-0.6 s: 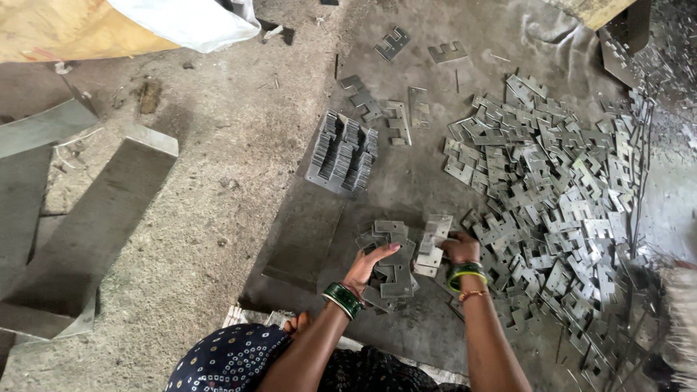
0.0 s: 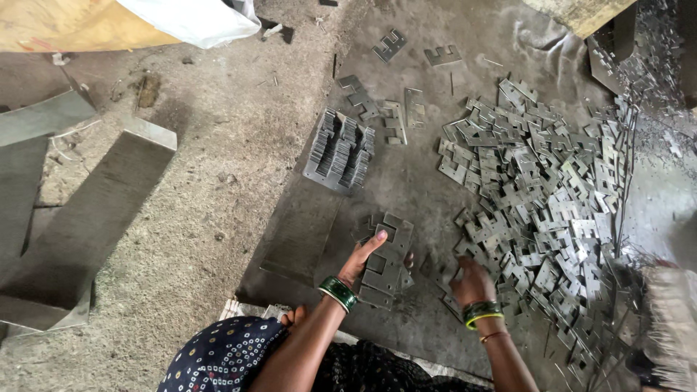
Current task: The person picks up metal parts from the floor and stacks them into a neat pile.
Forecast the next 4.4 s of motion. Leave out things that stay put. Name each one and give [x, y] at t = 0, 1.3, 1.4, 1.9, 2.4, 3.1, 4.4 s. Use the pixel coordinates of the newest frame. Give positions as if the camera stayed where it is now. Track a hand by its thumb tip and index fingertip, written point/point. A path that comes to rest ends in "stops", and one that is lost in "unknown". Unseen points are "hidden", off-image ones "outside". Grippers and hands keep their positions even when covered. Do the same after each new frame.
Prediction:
bunch of E-shaped metal plates: [384, 261] [378, 248] [380, 249] [372, 262] [387, 297] [358, 284] [378, 274]
left hand: [382, 232]/[393, 239] [366, 224]/[388, 225] [370, 226]/[386, 227] [386, 259]/[386, 250] [374, 316]/[377, 274] [365, 232]/[339, 251] [364, 222]/[367, 228]
right hand: [453, 275]/[458, 258] [428, 231]/[429, 213] [446, 225]/[450, 208] [399, 278]/[401, 262] [374, 310]/[411, 270] [372, 304]/[384, 274] [378, 296]/[413, 260]

